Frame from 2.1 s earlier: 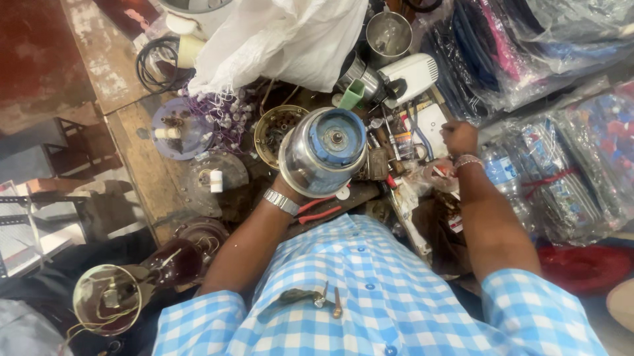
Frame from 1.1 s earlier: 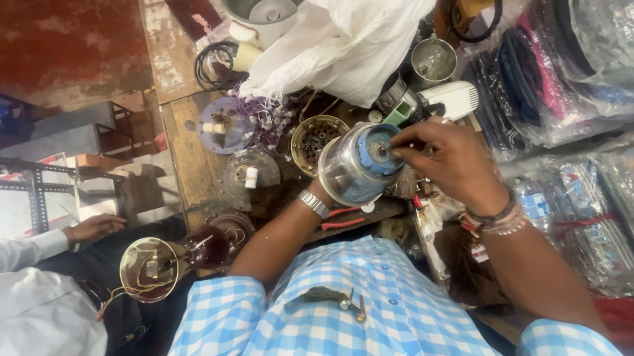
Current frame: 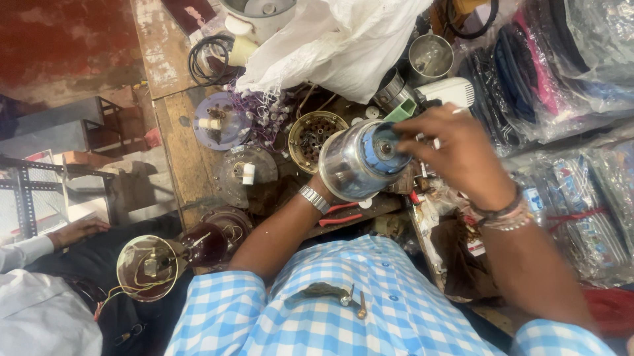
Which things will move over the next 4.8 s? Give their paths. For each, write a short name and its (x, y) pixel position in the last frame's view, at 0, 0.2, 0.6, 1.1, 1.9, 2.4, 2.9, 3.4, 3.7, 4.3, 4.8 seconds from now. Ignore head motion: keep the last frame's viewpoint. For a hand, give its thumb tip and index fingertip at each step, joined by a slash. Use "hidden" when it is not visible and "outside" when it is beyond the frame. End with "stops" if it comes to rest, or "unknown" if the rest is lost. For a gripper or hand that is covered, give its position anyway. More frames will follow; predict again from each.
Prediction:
small white plastic coupler: (366, 203) (366, 203) hidden hidden (383, 138) (389, 140) stops
left hand: (366, 147)/(387, 127) (378, 160)/(389, 135) (354, 137)/(368, 129) (365, 146)/(379, 134) (361, 139)/(378, 124) (370, 138)/(382, 122) (381, 169)/(384, 134) (365, 138)/(384, 125) (359, 130)/(384, 127) (385, 172)/(387, 130) (354, 165)/(376, 127)
right hand: (400, 147)/(398, 130) (433, 139)/(436, 132) (369, 216)/(360, 204) (362, 210)/(358, 201) (394, 161)/(388, 144) (396, 154)/(392, 136) (412, 150)/(393, 148) (432, 135)/(414, 129) (428, 135)/(402, 112) (400, 155)/(387, 135) (410, 181)/(380, 147)

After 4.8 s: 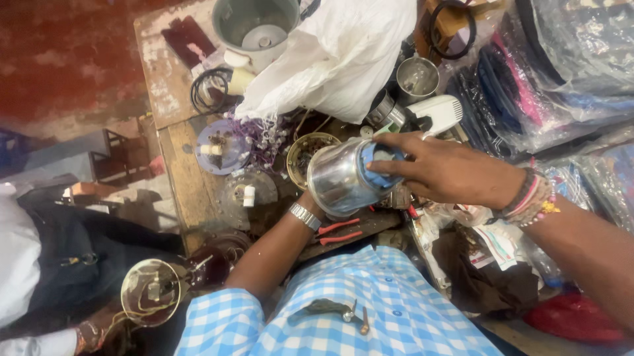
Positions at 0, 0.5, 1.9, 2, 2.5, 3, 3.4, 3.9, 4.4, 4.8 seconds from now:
steel mixer jar with blue base and green handle: (350, 176) (355, 175) (361, 182) (355, 172) (351, 170) (354, 177) (369, 199) (353, 180) (367, 199) (356, 181)
small white plastic coupler: (384, 159) (387, 162) (398, 179) (394, 160) (394, 161) (394, 169) (404, 190) (399, 173) (405, 194) (403, 173)
left hand: (350, 182)/(370, 145) (359, 175)/(374, 143) (367, 179)/(387, 162) (360, 170)/(380, 154) (352, 164)/(372, 147) (358, 162)/(379, 145) (375, 188)/(394, 170) (351, 171)/(374, 167) (375, 181)/(399, 176) (366, 167)/(388, 162)
right hand: (405, 195)/(374, 163) (405, 163)/(417, 155) (408, 187)/(387, 167) (405, 172)/(394, 141) (400, 173)/(399, 144) (397, 184)/(389, 154) (416, 196)/(392, 183) (403, 187)/(396, 160) (416, 204)/(393, 189) (406, 189)/(401, 161)

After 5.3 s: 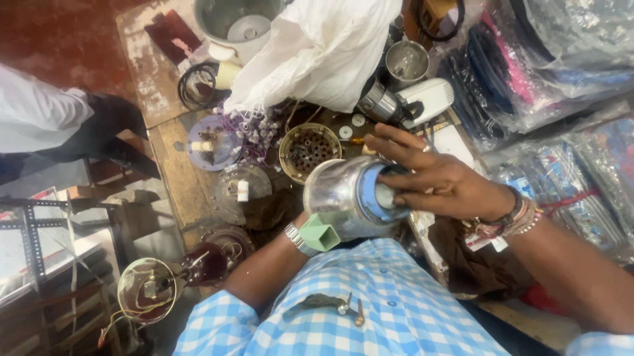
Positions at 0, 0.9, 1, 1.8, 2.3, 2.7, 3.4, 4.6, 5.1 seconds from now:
steel mixer jar with blue base and green handle: (353, 197) (355, 172) (355, 175) (345, 169) (345, 175) (345, 174) (350, 173) (416, 151) (411, 165)
small white plastic coupler: (387, 192) (399, 162) (398, 165) hidden hidden (388, 153) hidden hidden hidden
left hand: (367, 179)/(389, 172) (362, 161)/(381, 155) (362, 161)/(382, 154) (342, 170)/(359, 161) (341, 177)/(361, 160) (349, 167)/(369, 150) (348, 165)/(361, 148) (379, 218)/(379, 166) (376, 206)/(371, 188)
right hand: (399, 203)/(378, 184) (396, 188)/(377, 142) (397, 187)/(380, 147) (399, 163)/(395, 145) (400, 170)/(392, 149) (391, 161)/(382, 143) (406, 155)/(407, 156) (417, 142)/(394, 137) (420, 139)/(394, 135)

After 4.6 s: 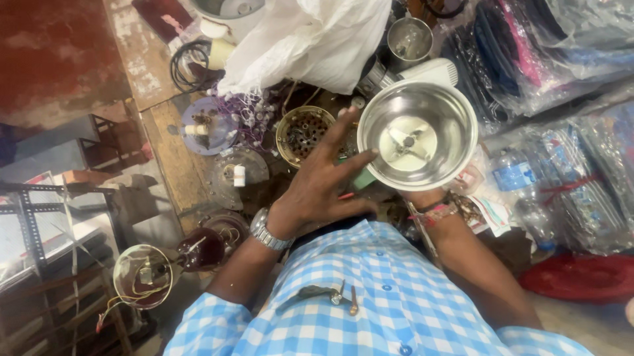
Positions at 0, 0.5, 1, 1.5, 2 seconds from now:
steel mixer jar with blue base and green handle: (416, 136) (410, 151) (406, 139) (362, 25) (365, 90)
left hand: (375, 208)/(375, 154) (373, 195)/(367, 177) (371, 186)/(364, 164) (352, 73)/(336, 60) (350, 117)/(344, 103)
right hand: (418, 127)/(393, 122) (420, 124)/(393, 119) (424, 118)/(396, 113) (436, 158)/(431, 147) (418, 219)/(417, 214)

